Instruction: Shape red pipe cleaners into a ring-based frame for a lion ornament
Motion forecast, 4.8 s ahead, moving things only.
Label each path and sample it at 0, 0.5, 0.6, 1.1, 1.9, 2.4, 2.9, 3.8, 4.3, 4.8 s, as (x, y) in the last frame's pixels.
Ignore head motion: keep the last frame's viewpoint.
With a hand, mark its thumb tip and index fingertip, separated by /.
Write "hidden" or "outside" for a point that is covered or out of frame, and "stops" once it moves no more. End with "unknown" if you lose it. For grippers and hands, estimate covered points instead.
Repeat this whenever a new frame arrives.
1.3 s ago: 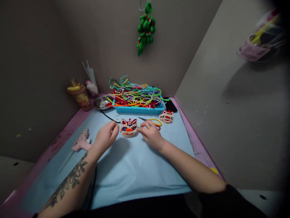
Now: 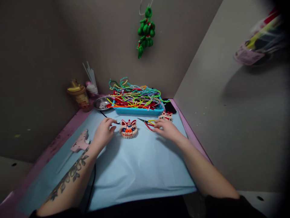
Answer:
left hand: (115, 126)/(117, 124) (126, 126)/(127, 123) (129, 130)/(131, 127) (133, 134)/(135, 130) (132, 134)/(133, 129) (124, 130)/(124, 128) (119, 134)/(118, 127) (120, 132)/(118, 128) (118, 135)/(117, 131) (116, 135)/(115, 131)
right hand: (155, 128)/(153, 129) (139, 121)/(136, 120) (139, 122)/(136, 121) (137, 124)/(136, 126) (135, 125)/(135, 127) (137, 125)/(135, 122) (131, 124)/(130, 125) (134, 126)/(134, 126) (134, 127)/(133, 124) (129, 125)/(128, 126)

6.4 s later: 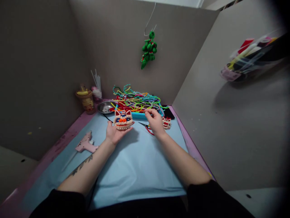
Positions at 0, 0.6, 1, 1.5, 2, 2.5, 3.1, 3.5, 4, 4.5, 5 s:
pipe-cleaner lion head with orange nose: (124, 121) (129, 125) (130, 127) (126, 125) (127, 124) (130, 127) (129, 126) (129, 126) (129, 125) (130, 128) (128, 126)
left hand: (111, 119)/(125, 116) (113, 122)/(131, 120) (115, 122)/(133, 121) (111, 123)/(128, 119) (120, 122)/(129, 120) (124, 124)/(133, 122) (123, 124)/(132, 122) (123, 124)/(133, 122) (123, 123)/(132, 121) (125, 125)/(133, 121) (122, 123)/(131, 120)
right hand: (146, 112)/(144, 112) (139, 129)/(136, 128) (135, 130)/(135, 130) (125, 184)/(124, 188) (159, 121)/(158, 122) (137, 120)/(135, 117) (140, 117)/(137, 114) (138, 121)/(138, 121) (138, 121)/(137, 121) (138, 121)/(135, 122) (142, 119)/(139, 115)

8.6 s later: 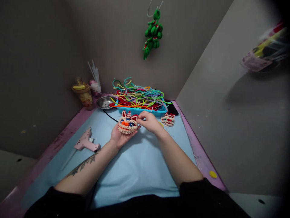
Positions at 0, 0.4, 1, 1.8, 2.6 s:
pipe-cleaner lion head with orange nose: (128, 124) (131, 126) (150, 113) (160, 99) (184, 114)
left hand: (124, 120)/(133, 118) (125, 121)/(134, 118) (118, 118)/(126, 117) (118, 119)/(126, 119) (121, 120)/(128, 120)
right hand: (137, 120)/(138, 122) (140, 117)/(139, 116) (153, 104)/(152, 105) (163, 89)/(165, 88) (189, 103)/(189, 104)

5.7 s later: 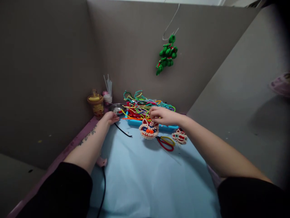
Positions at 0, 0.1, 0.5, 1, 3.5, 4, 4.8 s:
pipe-cleaner lion head with orange nose: (149, 130) (148, 130) (128, 123) (114, 122) (114, 118) stops
black pipe cleaner: (122, 131) (122, 131) (116, 136) (106, 140) (104, 130) stops
orange pipe cleaner: (130, 119) (130, 119) (130, 119) (130, 119) (162, 128) (148, 103) (136, 119)
left hand: (117, 113)/(119, 113) (118, 114)/(119, 114) (112, 131)/(111, 132) (101, 130)/(101, 130) outside/(166, 194) (157, 164)/(155, 163) (150, 155)/(152, 154)
right hand: (154, 121)/(153, 123) (153, 121)/(152, 124) (132, 113)/(132, 115) (116, 114)/(115, 115) (180, 140)/(177, 142) (173, 114)/(169, 114) (127, 102)/(129, 101)

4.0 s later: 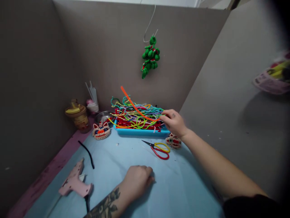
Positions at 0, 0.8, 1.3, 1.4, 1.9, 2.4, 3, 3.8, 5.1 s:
orange pipe cleaner: (136, 109) (126, 128) (126, 128) (126, 128) (126, 128) (126, 128) (126, 128) (142, 107) (145, 108)
tangled bunch of multicolored pipe cleaners: (138, 114) (138, 114) (138, 114) (138, 114) (138, 114) (138, 114) (140, 108) (141, 108) (142, 110)
left hand: (151, 179)/(150, 178) (143, 170)/(145, 167) (149, 174)/(146, 171) (149, 173)/(147, 170) (144, 168)/(144, 165) (115, 128)/(115, 129) (123, 118)/(126, 117) (136, 122)/(139, 123) (128, 126)/(126, 127)
right hand: (163, 119)/(159, 120) (114, 110)/(116, 109) (114, 115)/(115, 111) (114, 113)/(116, 110) (112, 109)/(114, 110) (140, 129)/(134, 132) (145, 115)/(137, 109) (147, 113)/(141, 109) (148, 118)/(145, 114)

